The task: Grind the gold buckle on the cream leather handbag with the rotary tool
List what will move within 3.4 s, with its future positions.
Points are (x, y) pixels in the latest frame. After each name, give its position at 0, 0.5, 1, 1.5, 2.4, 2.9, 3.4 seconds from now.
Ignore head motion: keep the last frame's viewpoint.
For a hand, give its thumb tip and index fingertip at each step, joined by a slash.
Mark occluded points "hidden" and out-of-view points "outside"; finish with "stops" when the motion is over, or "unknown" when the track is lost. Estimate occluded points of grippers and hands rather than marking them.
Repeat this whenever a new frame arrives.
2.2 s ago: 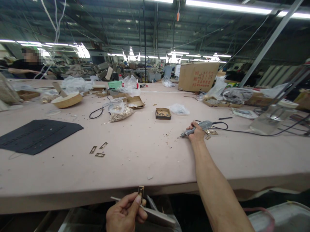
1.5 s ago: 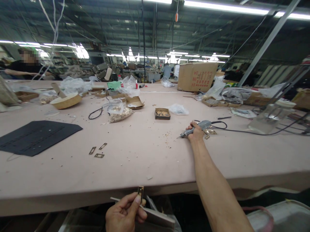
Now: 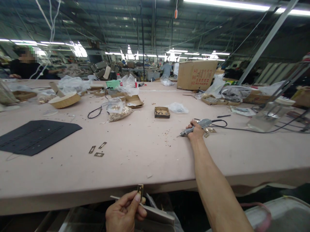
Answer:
gray corded rotary tool: (196, 127) (197, 127) (197, 127) (190, 152) (144, 193) (137, 204) (148, 203)
cream leather handbag with gold buckle: (158, 218) (158, 218) (158, 219) outside outside outside outside
left hand: (143, 193)/(141, 193) (143, 193)/(141, 193) (142, 193)/(141, 192) (136, 200)/(140, 206) (128, 207)/(133, 212) (128, 215)/(133, 220) (130, 218)/(135, 221)
right hand: (192, 119)/(195, 123) (192, 120)/(195, 123) (193, 118)/(196, 122) (183, 139)/(189, 144) (123, 189)/(131, 185) (106, 217)/(111, 214) (116, 206)/(127, 201)

